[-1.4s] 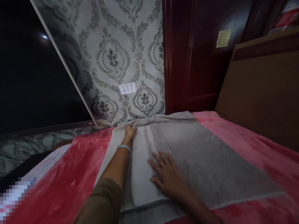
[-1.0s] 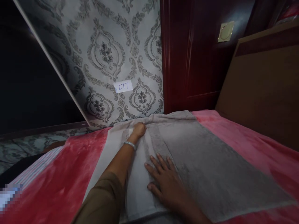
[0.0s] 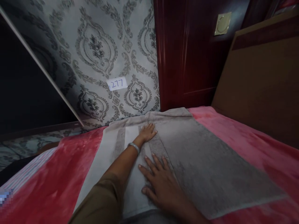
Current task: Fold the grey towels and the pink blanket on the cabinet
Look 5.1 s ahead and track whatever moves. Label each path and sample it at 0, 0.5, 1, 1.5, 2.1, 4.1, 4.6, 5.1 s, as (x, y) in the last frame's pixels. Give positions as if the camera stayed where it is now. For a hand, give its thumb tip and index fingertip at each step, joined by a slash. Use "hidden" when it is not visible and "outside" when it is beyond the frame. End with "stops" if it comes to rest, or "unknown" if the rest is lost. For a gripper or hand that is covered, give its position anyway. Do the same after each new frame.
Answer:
grey towel: (145, 161) (145, 161) (145, 161) (145, 161) (137, 160) hidden hidden hidden
left hand: (156, 132)/(155, 126) (145, 133)/(142, 126) (143, 139)/(142, 132) (113, 175)/(112, 163) (109, 196)/(111, 172) unknown
right hand: (144, 191)/(138, 167) (145, 190)/(138, 168) (145, 189)/(139, 168) (145, 186)/(141, 169) (144, 202)/(131, 181) unknown

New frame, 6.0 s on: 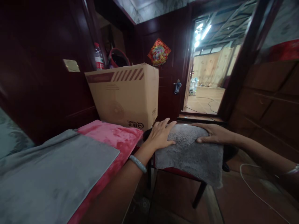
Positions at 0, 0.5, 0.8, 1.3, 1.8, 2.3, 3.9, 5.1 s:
grey towel: (51, 173) (51, 173) (51, 173) (51, 173) (51, 173) outside outside outside
left hand: (175, 144)/(175, 124) (87, 178)/(90, 156) outside unknown
right hand: (196, 141)/(187, 126) (174, 141)/(171, 124) unknown

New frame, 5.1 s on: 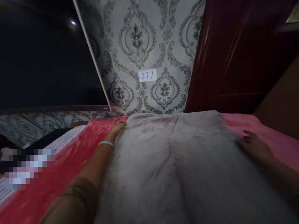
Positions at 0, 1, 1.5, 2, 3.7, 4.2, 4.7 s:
grey towel: (174, 163) (174, 154) (172, 162) (172, 165) stops
left hand: (129, 122)/(126, 122) (128, 120)/(129, 116) (122, 133)/(122, 127) (133, 134)/(134, 129) (135, 134)/(132, 133) (137, 140)/(136, 138) (134, 134)/(133, 136)
right hand: (235, 137)/(242, 131) (214, 121)/(213, 118) (236, 137)/(233, 130) (226, 136)/(222, 132) (239, 135)/(236, 128) (245, 137)/(237, 129) unknown

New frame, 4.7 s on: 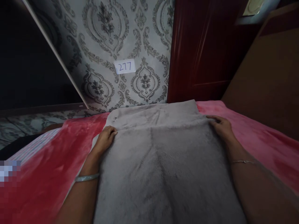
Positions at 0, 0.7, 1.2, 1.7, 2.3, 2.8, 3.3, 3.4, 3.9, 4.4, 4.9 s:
grey towel: (159, 156) (156, 156) (155, 155) (159, 157) (159, 156) (159, 156) (155, 156) (158, 162) outside (161, 196) (148, 83)
left hand: (116, 132)/(116, 134) (117, 132)/(116, 134) (116, 133)/(115, 135) (121, 139)/(119, 136) (117, 138)/(120, 136) (113, 136)/(115, 135) (111, 133)/(113, 134) (103, 131)/(106, 132) outside unknown

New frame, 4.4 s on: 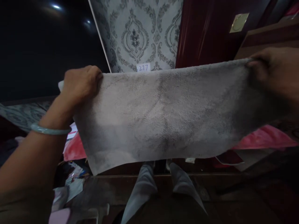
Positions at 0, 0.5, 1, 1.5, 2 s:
grey towel: (164, 115) (163, 78) (162, 125) (162, 119) (161, 126)
left hand: (102, 76)/(101, 78) (105, 60)/(101, 60) (111, 140)/(116, 137) (96, 122)/(98, 118) (89, 85)/(84, 85)

